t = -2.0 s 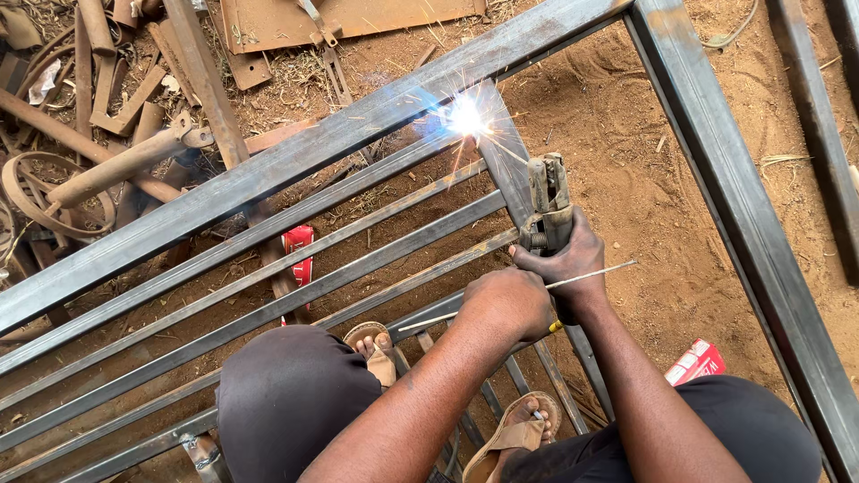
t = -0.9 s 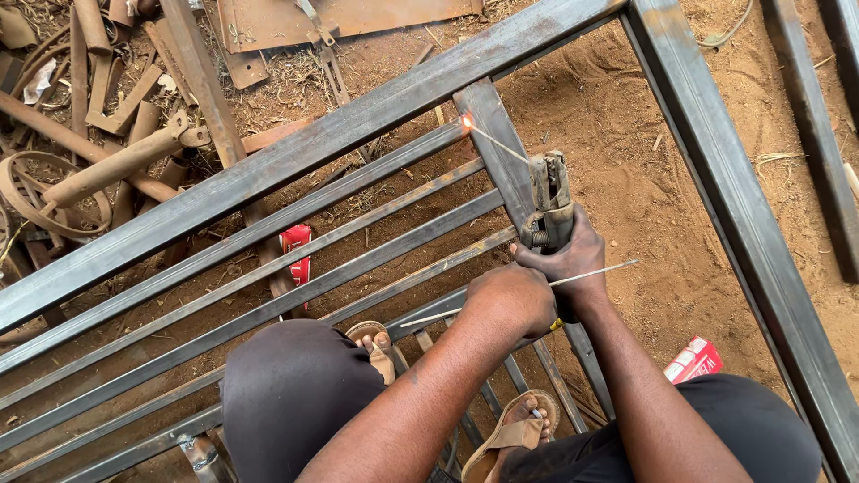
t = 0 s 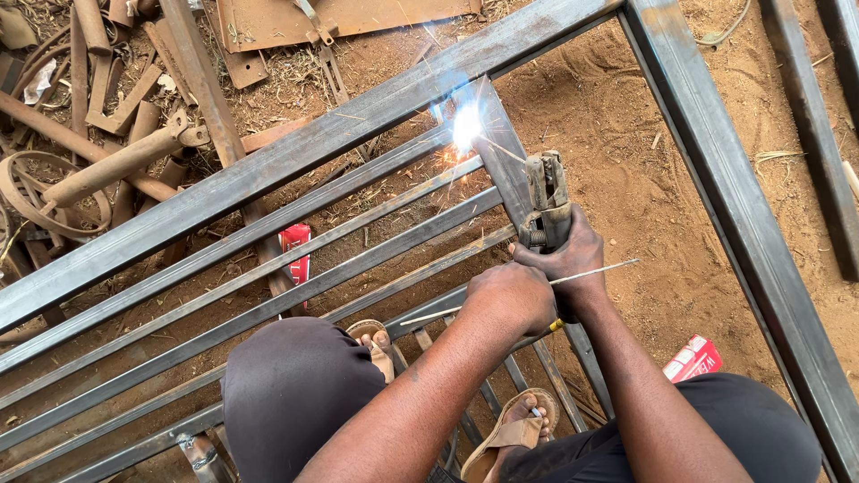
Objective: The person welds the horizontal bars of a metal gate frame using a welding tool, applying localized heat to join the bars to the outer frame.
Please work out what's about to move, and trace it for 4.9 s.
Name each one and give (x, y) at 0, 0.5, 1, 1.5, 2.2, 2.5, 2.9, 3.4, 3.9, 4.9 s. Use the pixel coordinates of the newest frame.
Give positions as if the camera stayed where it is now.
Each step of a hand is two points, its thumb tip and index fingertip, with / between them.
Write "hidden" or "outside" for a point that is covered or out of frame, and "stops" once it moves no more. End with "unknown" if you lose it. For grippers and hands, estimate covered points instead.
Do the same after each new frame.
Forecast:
welding electrode holder with clamped electrode: (548, 201) (549, 200) (550, 199) (551, 199) (548, 204) (548, 201) (550, 204) (548, 203) (565, 202) (536, 256)
loose welding rod: (556, 282) (554, 281) (555, 281) (555, 281) (554, 283) (554, 281) (557, 284) (553, 282) (564, 286) (516, 290)
left hand: (535, 313)/(527, 295) (528, 313)/(527, 294) (529, 315)/(527, 299) (528, 315)/(527, 300) (525, 318)/(523, 305) (528, 317)/(524, 302) (533, 319)/(527, 301) (524, 322)/(524, 305) (539, 315)/(534, 302) (509, 309)/(494, 276)
right hand: (512, 250)/(548, 215) (512, 249)/(550, 216) (513, 249)/(549, 216) (513, 248)/(548, 211) (512, 252)/(547, 217) (513, 252)/(548, 215) (514, 254)/(548, 223) (511, 251)/(545, 220) (521, 247)/(559, 215) (499, 277)/(542, 260)

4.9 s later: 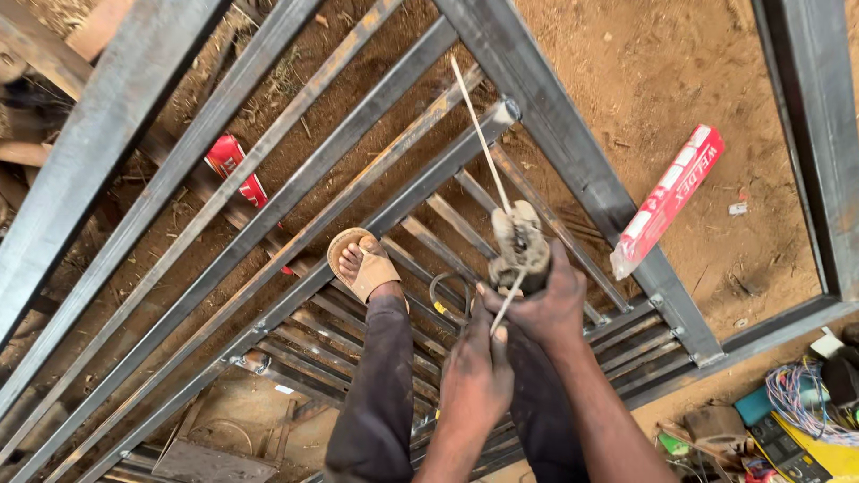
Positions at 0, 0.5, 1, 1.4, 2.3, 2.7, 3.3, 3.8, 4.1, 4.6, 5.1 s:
welding electrode holder with clamped electrode: (521, 247) (532, 229) (528, 224) (526, 222) (522, 220) stops
loose welding rod: (505, 306) (500, 299) (501, 295) (500, 295) (496, 296) (498, 292) (496, 292) stops
left hand: (501, 336)/(475, 293) (514, 318)/(485, 271) (517, 322)/(482, 275) (516, 319)/(481, 272) (514, 324)/(480, 277) (516, 316)/(483, 261) (515, 313)/(480, 264) (511, 316)/(482, 259) (512, 317)/(481, 265) (511, 313)/(479, 259) (507, 320)/(473, 274)
right hand: (482, 288)/(530, 248) (486, 263)/(531, 237) (486, 258)/(527, 227) (484, 258)/(523, 223) (482, 258)/(518, 223) (478, 254)/(517, 225) stops

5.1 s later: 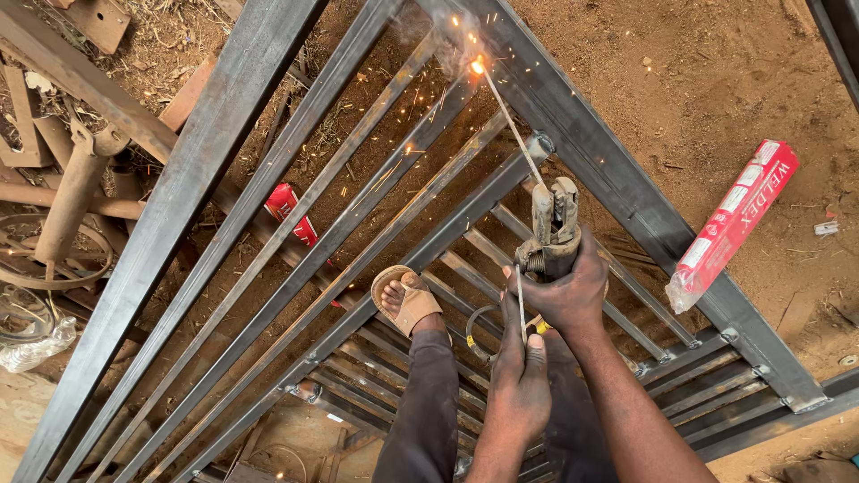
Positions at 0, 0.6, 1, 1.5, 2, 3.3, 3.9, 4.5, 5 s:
welding electrode holder with clamped electrode: (553, 229) (552, 228) (553, 226) (554, 226) (557, 229) (570, 246) (556, 269) stops
loose welding rod: (521, 309) (521, 310) (522, 310) (521, 309) (524, 311) (528, 317) (535, 328) (542, 331) (542, 330)
left hand: (537, 337)/(505, 288) (540, 338)/(508, 288) (538, 338)/(507, 291) (539, 338)/(506, 290) (539, 340)/(508, 292) (546, 340)/(517, 290) (545, 357)/(521, 313) (552, 361)/(526, 319) (553, 360)/(530, 318)
right hand: (507, 266)/(549, 235) (508, 266)/(548, 237) (509, 266)/(548, 235) (510, 265)/(549, 233) (514, 267)/(553, 237) (521, 274)/(570, 234) (532, 301)/(571, 275) (532, 299)/(571, 262) (532, 299)/(570, 264)

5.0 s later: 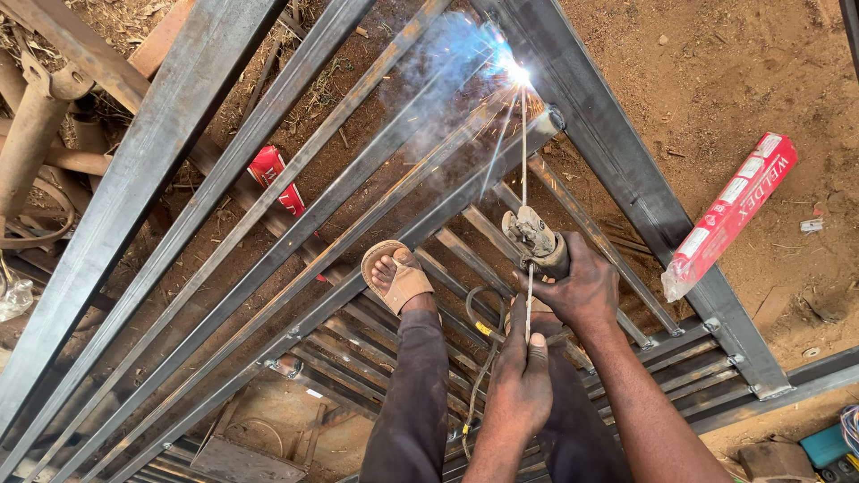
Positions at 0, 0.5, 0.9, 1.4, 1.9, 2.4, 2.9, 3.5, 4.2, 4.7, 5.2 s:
welding electrode holder with clamped electrode: (537, 241) (540, 242) (541, 240) (542, 240) (546, 241) (544, 248) (557, 239) (547, 251) (563, 248) (576, 241) (529, 214)
loose welding rod: (529, 307) (530, 306) (532, 306) (534, 307) (535, 309) (507, 302) (513, 305) (514, 308) (519, 306) (521, 307) (477, 278)
left hand: (539, 337)/(516, 295) (542, 335)/(520, 292) (543, 334)/(522, 291) (547, 338)/(525, 295) (549, 338)/(526, 294) (524, 323)/(529, 306) (532, 324)/(510, 287) (532, 329)/(519, 296) (537, 327)/(523, 293) (536, 327)/(523, 293) (502, 293)/(486, 264)
right hand: (517, 275)/(557, 241) (520, 275)/(559, 242) (522, 273)/(561, 241) (523, 274)/(564, 245) (525, 278)/(565, 243) (529, 278)/(564, 246) (537, 272)/(575, 237) (535, 281)/(570, 253) (545, 279)/(580, 244) (554, 273)/(588, 237) (521, 249)/(555, 211)

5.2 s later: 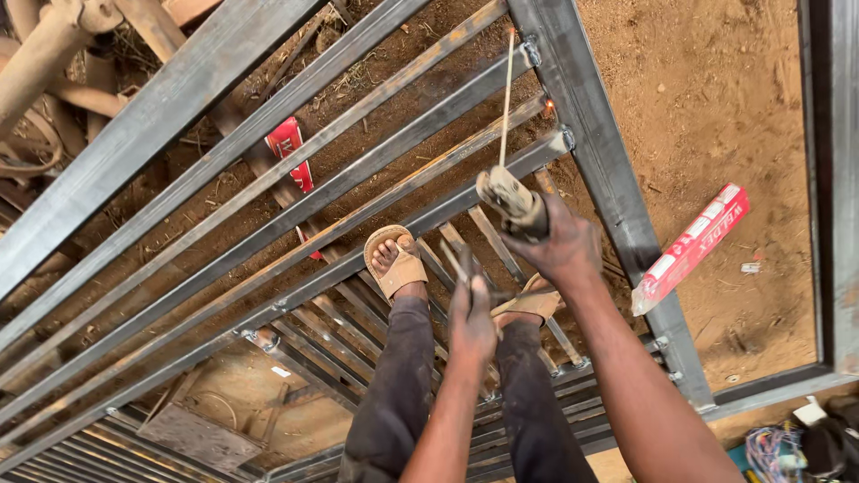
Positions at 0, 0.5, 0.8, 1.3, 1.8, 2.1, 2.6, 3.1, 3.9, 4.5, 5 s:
welding electrode holder with clamped electrode: (514, 204) (486, 158) (487, 151) (491, 151) (492, 149) (494, 149) (497, 145) (499, 145) (497, 143) (493, 240) (559, 332)
loose welding rod: (455, 263) (463, 204) (463, 197) (466, 196) (468, 194) (469, 192) (470, 190) (473, 190) (473, 188) (473, 303) (528, 422)
left hand: (480, 279)/(465, 250) (491, 210)/(480, 190) (490, 201)/(478, 182) (494, 200)/(481, 180) (495, 199)/(487, 184) (496, 199)/(491, 184) (497, 197)/(489, 180) (497, 197)/(491, 181) (497, 196)/(492, 183) (497, 300)/(487, 281) (527, 401)/(521, 372)
right hand: (503, 237)/(539, 202) (485, 197)/(516, 163) (485, 192)/(517, 160) (486, 190)/(519, 157) (488, 189)/(521, 158) (490, 189)/(525, 160) (492, 188)/(529, 159) (494, 189)/(527, 158) (491, 186)/(526, 156) (472, 290)/(511, 253) (521, 404)/(549, 341)

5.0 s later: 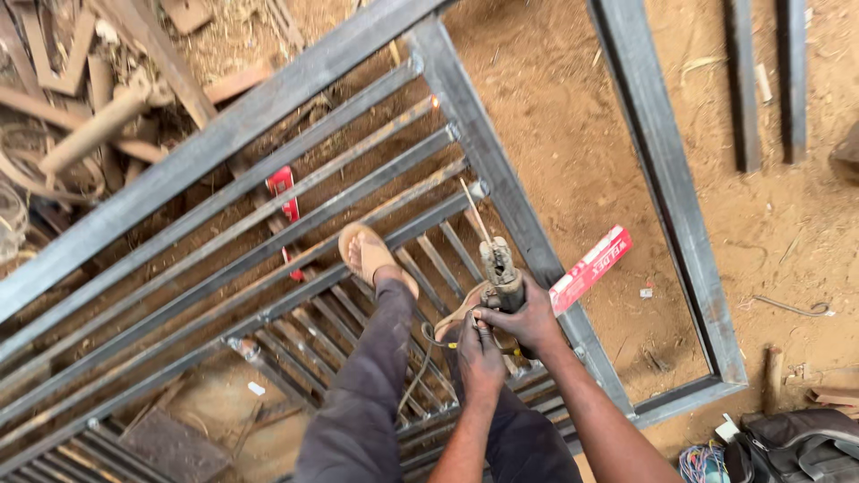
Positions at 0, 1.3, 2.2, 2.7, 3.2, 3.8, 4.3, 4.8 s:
welding electrode holder with clamped electrode: (502, 274) (594, 146) (562, 117) (548, 121) (648, 53) (580, 96) (553, 123) (538, 119)
loose welding rod: (481, 335) (412, 209) (396, 86) (383, 73) (396, 70) stops
left hand: (481, 320)/(479, 306) (418, 209)/(402, 171) (384, 127)/(381, 117) (376, 82)/(374, 75) (391, 77)/(387, 75) stops
right hand: (477, 314)/(496, 282) (527, 196)/(567, 151) (528, 159)/(552, 120) (521, 158)/(549, 106) (615, 115)/(594, 86) (555, 142)/(577, 84) (529, 162)/(553, 119) (518, 156)/(539, 115)

